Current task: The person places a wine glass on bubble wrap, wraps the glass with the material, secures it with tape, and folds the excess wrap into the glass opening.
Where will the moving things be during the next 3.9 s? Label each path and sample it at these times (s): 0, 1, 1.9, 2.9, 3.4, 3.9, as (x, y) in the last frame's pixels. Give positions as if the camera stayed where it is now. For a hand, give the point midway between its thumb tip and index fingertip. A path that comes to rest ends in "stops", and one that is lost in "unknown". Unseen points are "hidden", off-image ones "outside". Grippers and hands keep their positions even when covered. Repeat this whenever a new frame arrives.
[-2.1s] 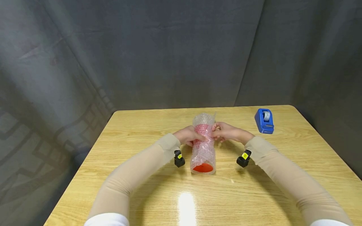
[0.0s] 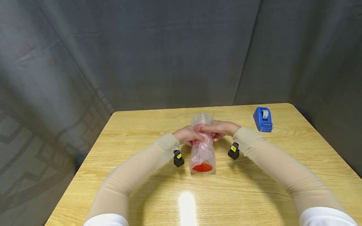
red wine glass in bubble wrap: (203, 144) (203, 144) (203, 144) (209, 119) (214, 123) hidden
left hand: (207, 138) (206, 137) (206, 138) (209, 116) (212, 125) unknown
right hand: (207, 134) (209, 132) (212, 134) (219, 111) (224, 116) unknown

